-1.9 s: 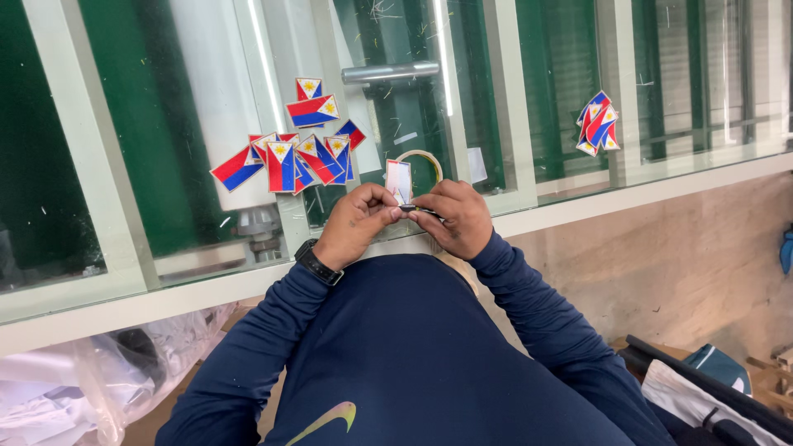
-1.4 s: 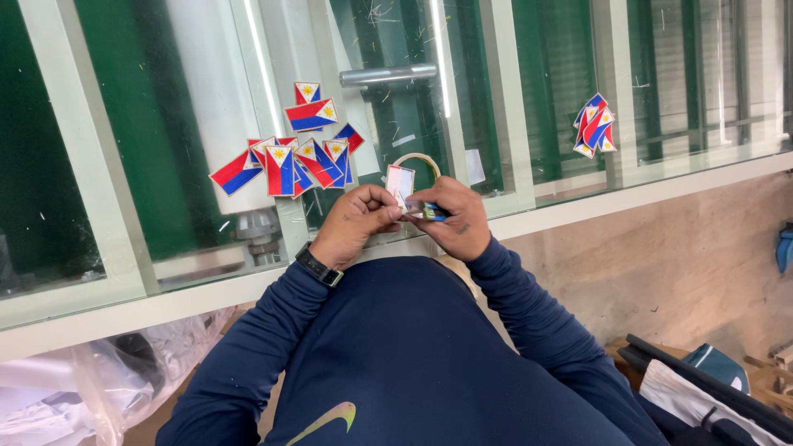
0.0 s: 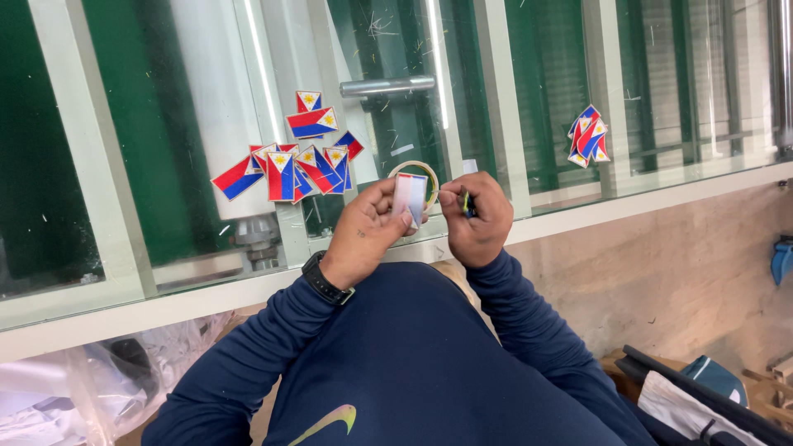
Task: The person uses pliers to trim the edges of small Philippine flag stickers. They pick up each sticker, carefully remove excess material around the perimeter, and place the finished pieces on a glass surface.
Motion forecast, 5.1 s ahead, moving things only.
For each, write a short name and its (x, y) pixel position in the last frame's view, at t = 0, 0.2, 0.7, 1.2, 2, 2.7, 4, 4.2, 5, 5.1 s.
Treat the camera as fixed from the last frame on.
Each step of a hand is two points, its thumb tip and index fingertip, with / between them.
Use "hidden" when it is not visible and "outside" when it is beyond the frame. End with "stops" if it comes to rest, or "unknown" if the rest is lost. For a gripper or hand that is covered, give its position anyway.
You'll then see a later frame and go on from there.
small black snipping pliers: (467, 204) (455, 223) (460, 232) (447, 231) (467, 178) (454, 167) (499, 159) (489, 157) (505, 168) (522, 168)
Philippine flag sticker: (409, 198) (424, 199) (437, 199) (437, 196) (430, 198) (418, 195) (464, 148) (460, 150) (466, 160) (483, 157)
left hand: (409, 214)/(410, 178) (414, 209)/(422, 194) (429, 215)/(435, 191) (427, 217)/(435, 194) (422, 205)/(431, 187) (424, 185)/(423, 178) (460, 128)/(463, 123) (471, 132)/(472, 143) (445, 74)/(447, 91) (420, 33)/(439, 72)
right hand: (444, 189)/(451, 190) (438, 193)/(448, 194) (445, 198)/(457, 199) (437, 195)/(447, 195) (441, 193)/(436, 179) (431, 178)/(431, 183) (473, 153)/(463, 149) (465, 158)/(458, 160) (481, 174)/(477, 176) (498, 173)/(491, 171)

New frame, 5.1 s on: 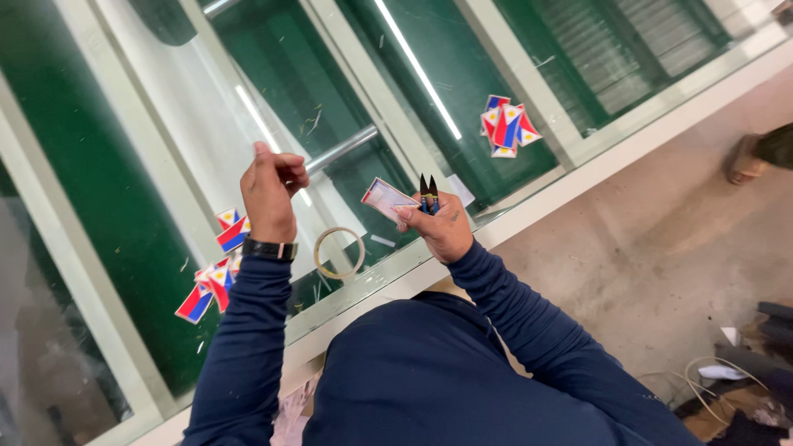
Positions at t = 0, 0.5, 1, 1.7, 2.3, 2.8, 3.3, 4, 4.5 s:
small black snipping pliers: (429, 196) (448, 194) (446, 192) (633, 167) (557, 136) (533, 98) (549, 79) (489, 142) (435, 185)
Philippine flag sticker: (389, 201) (410, 198) (413, 195) (590, 130) (507, 131) (508, 129) (510, 129) (423, 170) (395, 178)
left hand: (262, 140)/(304, 155) (372, 138)/(385, 152) (408, 194)/(404, 205) (400, 229)/(388, 193) (331, 298)/(321, 276) (327, 293)/(323, 273) (335, 288)/(330, 268) (404, 194)/(410, 177) (380, 207)/(380, 183)
right hand: (403, 212)/(402, 211) (423, 204)/(421, 203) (421, 203)/(422, 206) (599, 146)/(617, 143) (537, 128)/(544, 110) (509, 111)/(511, 93) (526, 106)/(543, 102) (461, 160)/(460, 119) (417, 191)/(444, 170)

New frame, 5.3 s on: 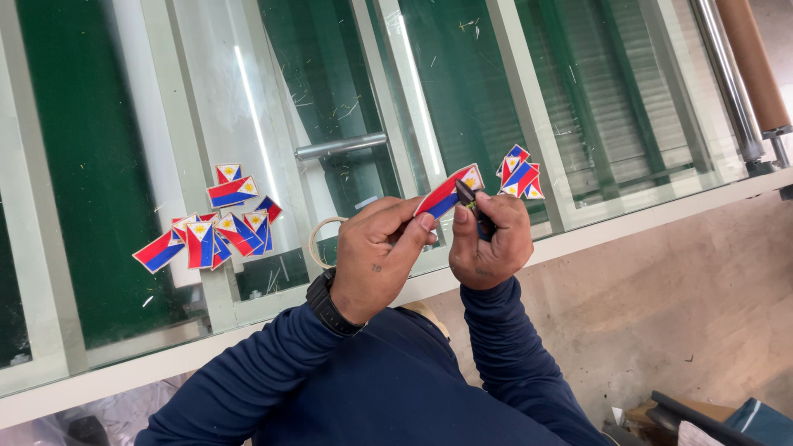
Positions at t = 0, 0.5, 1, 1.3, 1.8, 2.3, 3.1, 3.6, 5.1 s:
small black snipping pliers: (472, 206) (483, 208) (458, 219) (460, 225) (464, 225) (590, 199) (515, 232) (505, 240) hidden
Philippine flag sticker: (447, 193) (446, 191) (450, 192) (462, 196) (465, 202) (472, 214) (479, 235) (478, 242) (530, 185)
left hand: (426, 218)/(433, 195) (428, 215)/(433, 194) (425, 215)/(438, 198) (430, 219)/(448, 216) (435, 223)/(456, 223) (443, 210)/(442, 215) (463, 228)/(454, 230) (466, 242)/(462, 240) (332, 283)/(340, 281)
right hand: (460, 202)/(482, 197) (467, 208)/(494, 196) (445, 217)/(466, 203) (444, 223)/(467, 209) (451, 227)/(475, 213) (564, 215)/(550, 172) (522, 241)/(504, 229) (500, 252)/(492, 232) (545, 178)/(565, 175)

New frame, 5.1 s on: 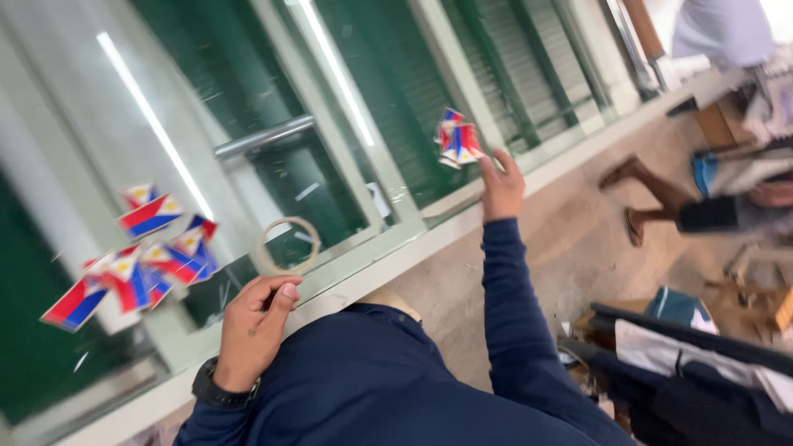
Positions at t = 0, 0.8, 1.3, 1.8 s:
small black snipping pliers: hidden (399, 217) (271, 273) (254, 239)
Philippine flag sticker: hidden hidden (189, 301) (213, 274)
left hand: (291, 283)/(300, 279) (178, 255)/(156, 236) (159, 302)/(157, 295) (197, 299)/(174, 264)
right hand: (478, 132)/(495, 126) (391, 210)/(392, 216) (263, 299)/(250, 270) (225, 256)/(233, 257)

